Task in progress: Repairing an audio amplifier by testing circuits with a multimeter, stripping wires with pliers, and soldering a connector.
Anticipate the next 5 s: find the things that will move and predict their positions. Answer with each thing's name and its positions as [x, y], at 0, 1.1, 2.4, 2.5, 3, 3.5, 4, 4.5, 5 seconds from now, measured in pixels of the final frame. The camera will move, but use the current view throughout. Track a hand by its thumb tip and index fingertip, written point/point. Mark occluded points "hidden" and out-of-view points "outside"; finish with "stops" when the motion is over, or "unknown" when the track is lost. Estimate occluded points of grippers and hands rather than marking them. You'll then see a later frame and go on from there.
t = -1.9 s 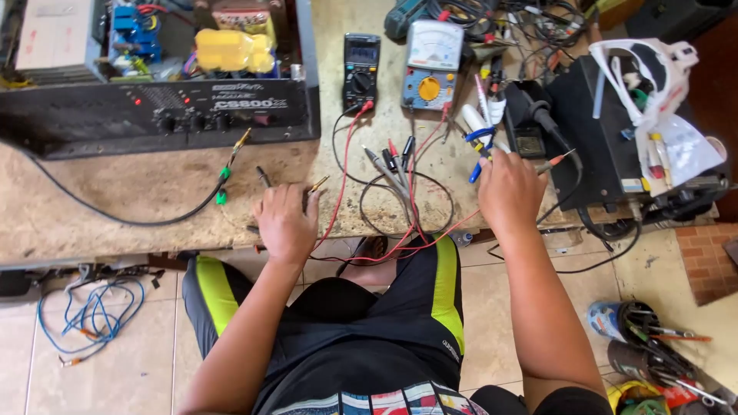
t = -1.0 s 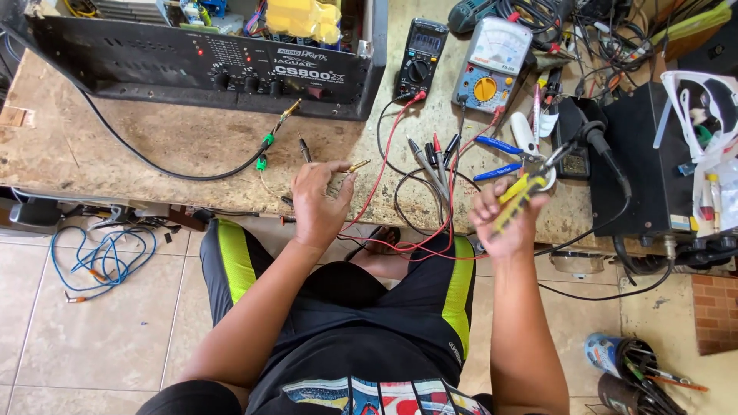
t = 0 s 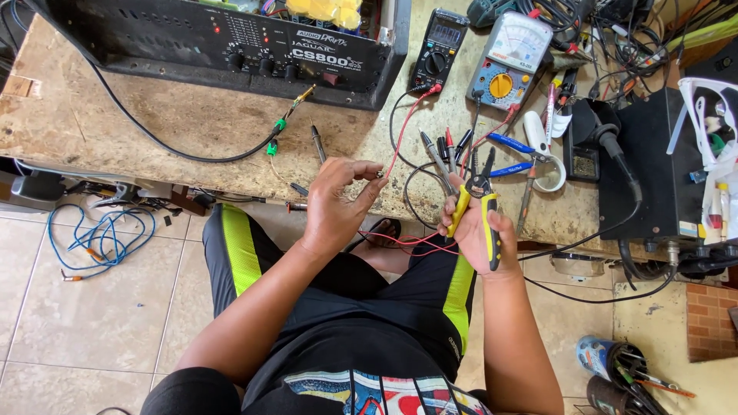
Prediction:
yellow-handled wire stripper pliers: [477, 205] [457, 187] [484, 180] stops
small gold audio jack plug: [377, 174] [383, 208] [387, 224] [385, 224] [389, 230] [399, 240] [394, 235] [389, 232] [387, 231]
left hand: [386, 177]/[381, 166] [395, 219]/[388, 200] [388, 230]/[387, 215] [387, 230]/[386, 215] [393, 234]/[390, 223] [401, 241]/[400, 231] [395, 236]/[397, 229] [391, 234]/[390, 224] [390, 233]/[391, 225]
right hand: [494, 215]/[450, 177] [433, 199]/[475, 162] [397, 229]/[395, 224] [397, 228]/[394, 224] [397, 230]/[393, 230] [399, 228]/[389, 226] [394, 235]/[389, 228] [395, 236]/[396, 231] [396, 238]/[394, 235]

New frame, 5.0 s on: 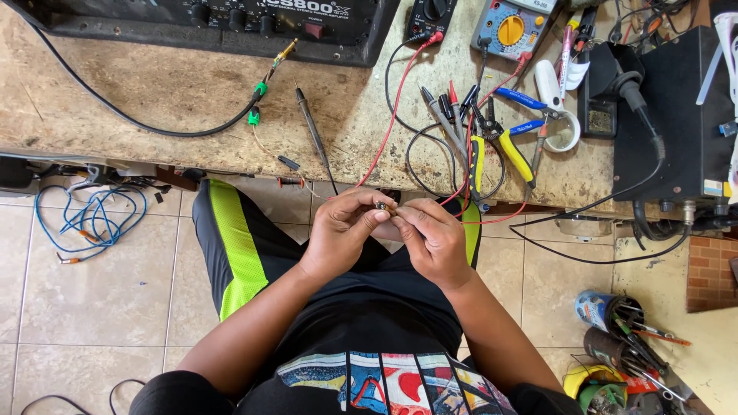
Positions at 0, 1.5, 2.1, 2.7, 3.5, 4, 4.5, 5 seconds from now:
yellow-handled wire stripper pliers: [491, 144] [491, 144] [491, 144] [491, 144] [490, 143] [459, 190] [394, 206] [388, 209]
small gold audio jack plug: [385, 207] [376, 205] [349, 196] [364, 196] [356, 174] [373, 159] [372, 167] [372, 168]
left hand: [389, 209]/[389, 200] [381, 206]/[378, 198] [350, 196]/[347, 188] [364, 199]/[363, 189] [347, 179]/[343, 169] [369, 168]/[360, 150] [370, 174]/[361, 158] [371, 174]/[362, 162]
right hand: [395, 215]/[393, 211] [388, 213]/[388, 212] [364, 204]/[361, 203] [381, 204]/[382, 203] [454, 177]/[490, 165] [456, 237]/[441, 185] [387, 225]/[383, 210] [384, 219]/[379, 237]

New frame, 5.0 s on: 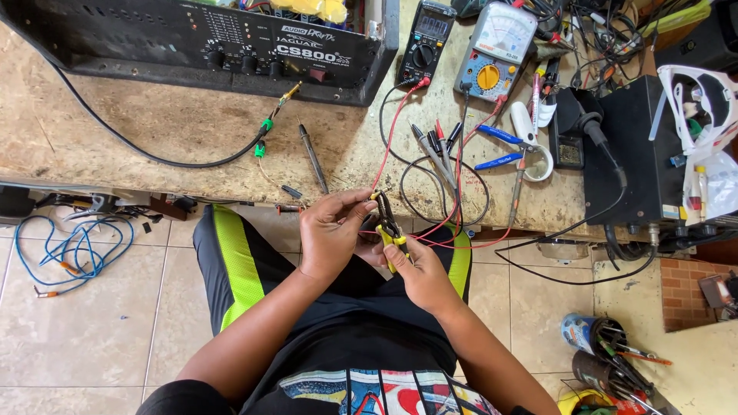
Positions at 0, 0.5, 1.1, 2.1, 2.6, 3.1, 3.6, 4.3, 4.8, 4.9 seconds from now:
yellow-handled wire stripper pliers: [390, 233] [388, 236] [386, 233] [388, 227] [385, 222] [386, 221] [386, 221] [399, 224] [450, 176] [449, 167]
small gold audio jack plug: [374, 196] [370, 200] [369, 200] [369, 190] [372, 180] [371, 181] [369, 183] [376, 181] [379, 151] [379, 151]
left hand: [373, 201]/[365, 190] [405, 238]/[396, 222] [412, 250]/[397, 227] [362, 195]/[361, 180] [367, 187]/[360, 174] [363, 186]/[360, 176] [361, 188]/[358, 179] [365, 187]/[363, 179] [276, 141]/[271, 128] [237, 146]/[229, 136]
right hand: [385, 242]/[380, 259] [380, 268]/[377, 275] [375, 254]/[369, 262] [384, 255]/[371, 242] [382, 247]/[371, 236] [381, 245]/[371, 229] [382, 246]/[371, 233] [394, 252]/[387, 229] [434, 190]/[468, 162] [438, 179]/[469, 152]

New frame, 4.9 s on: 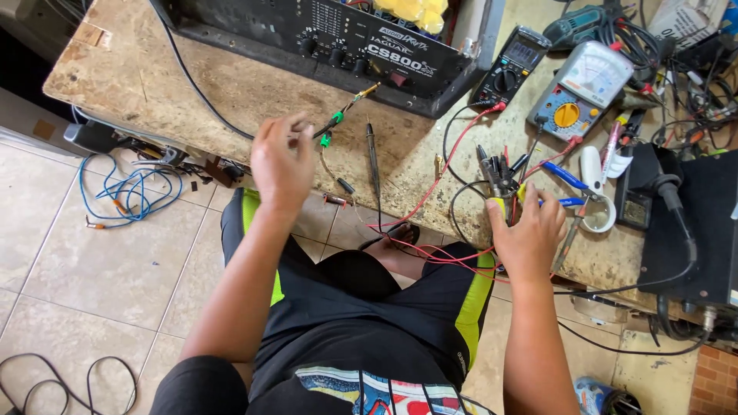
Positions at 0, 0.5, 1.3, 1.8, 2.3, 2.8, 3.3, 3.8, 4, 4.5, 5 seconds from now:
thin wire with black sleeve: [345, 184] [343, 185] [371, 169] [372, 171] [370, 174] [353, 174] [351, 172] hidden hidden hidden hidden
small black connector barrel: hidden hidden hidden hidden hidden hidden hidden [450, 152] [442, 178] [445, 153] [445, 153]
left hand: [306, 131]/[302, 120] [337, 125]/[328, 116] [383, 170]/[385, 165] [384, 170]/[384, 169] [381, 173]/[380, 170] [324, 166]/[336, 159] [340, 167]/[337, 166] [367, 190]/[367, 185] [370, 203]/[369, 199] [398, 165]/[392, 155] [392, 159]/[387, 161]
right hand: [492, 206]/[530, 185] [344, 206]/[360, 184] [393, 178]/[400, 161] [398, 175]/[396, 167] [395, 174]/[399, 172] [360, 186]/[372, 156] [463, 167]/[464, 164] [454, 158]/[459, 144] [432, 177]/[440, 171] [461, 160]/[472, 145] [544, 219]/[540, 207]

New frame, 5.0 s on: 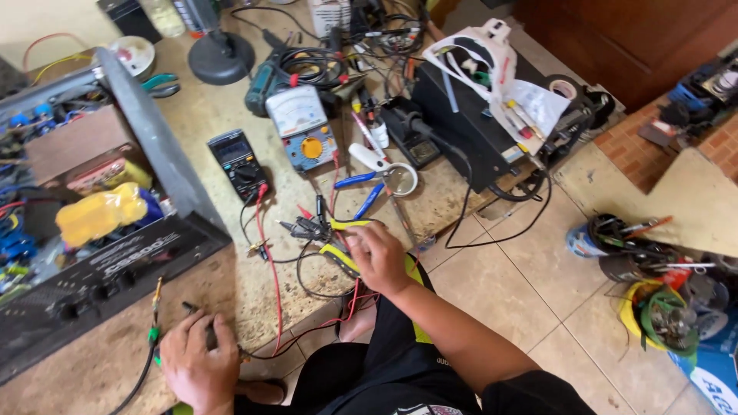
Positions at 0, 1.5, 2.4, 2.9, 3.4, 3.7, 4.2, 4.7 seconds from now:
coiled black audio cable with red strap: [311, 69] [311, 69] [310, 9] [316, 57] [259, 272] [261, 286] [257, 287] [281, 279]
left hand: [214, 315]/[213, 319] [202, 320]/[205, 323] [200, 328]/[200, 328] [194, 338]/[196, 333] [210, 310]/[214, 287] [211, 321]/[219, 300] [206, 313]/[218, 297] [231, 311]/[246, 291]
right hand: [353, 239]/[348, 230] [360, 63]/[345, 54] outside [358, 31]/[336, 24] [284, 243]/[272, 246] [293, 259]/[283, 259] [305, 263]/[291, 262] [314, 311]/[314, 313]

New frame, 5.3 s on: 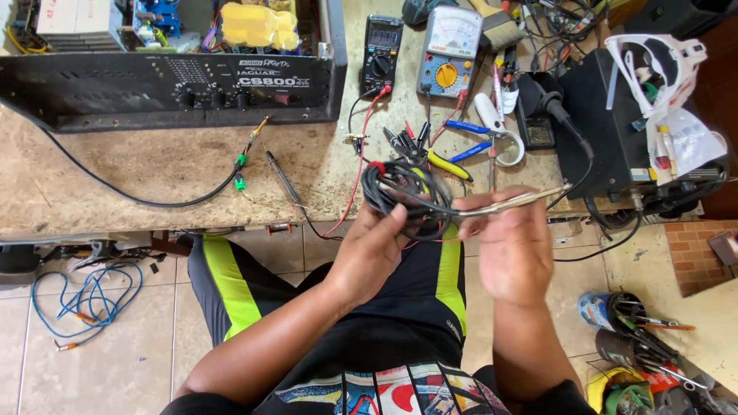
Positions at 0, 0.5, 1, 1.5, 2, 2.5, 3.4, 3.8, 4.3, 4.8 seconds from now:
coiled black audio cable with red strap: [406, 198] [397, 175] [375, 152] [366, 159] [366, 158] [361, 158] [369, 158] [365, 157] [370, 156] [374, 153]
left hand: [401, 208]/[405, 187] [384, 195]/[396, 174] [329, 169]/[328, 151] [275, 186]/[273, 167] [271, 185]/[263, 172] [266, 188]/[254, 176] [246, 178]/[245, 168] [252, 175]/[250, 165] [239, 167]/[238, 158] [259, 167]/[257, 159]
right hand: [515, 216]/[498, 198] [463, 188]/[439, 158] [349, 180]/[340, 182] [279, 201]/[269, 200] [271, 216]/[274, 183] [267, 200]/[265, 197] [312, 204]/[317, 192] [281, 206]/[287, 191] [318, 187]/[322, 181] [310, 205]/[315, 176]

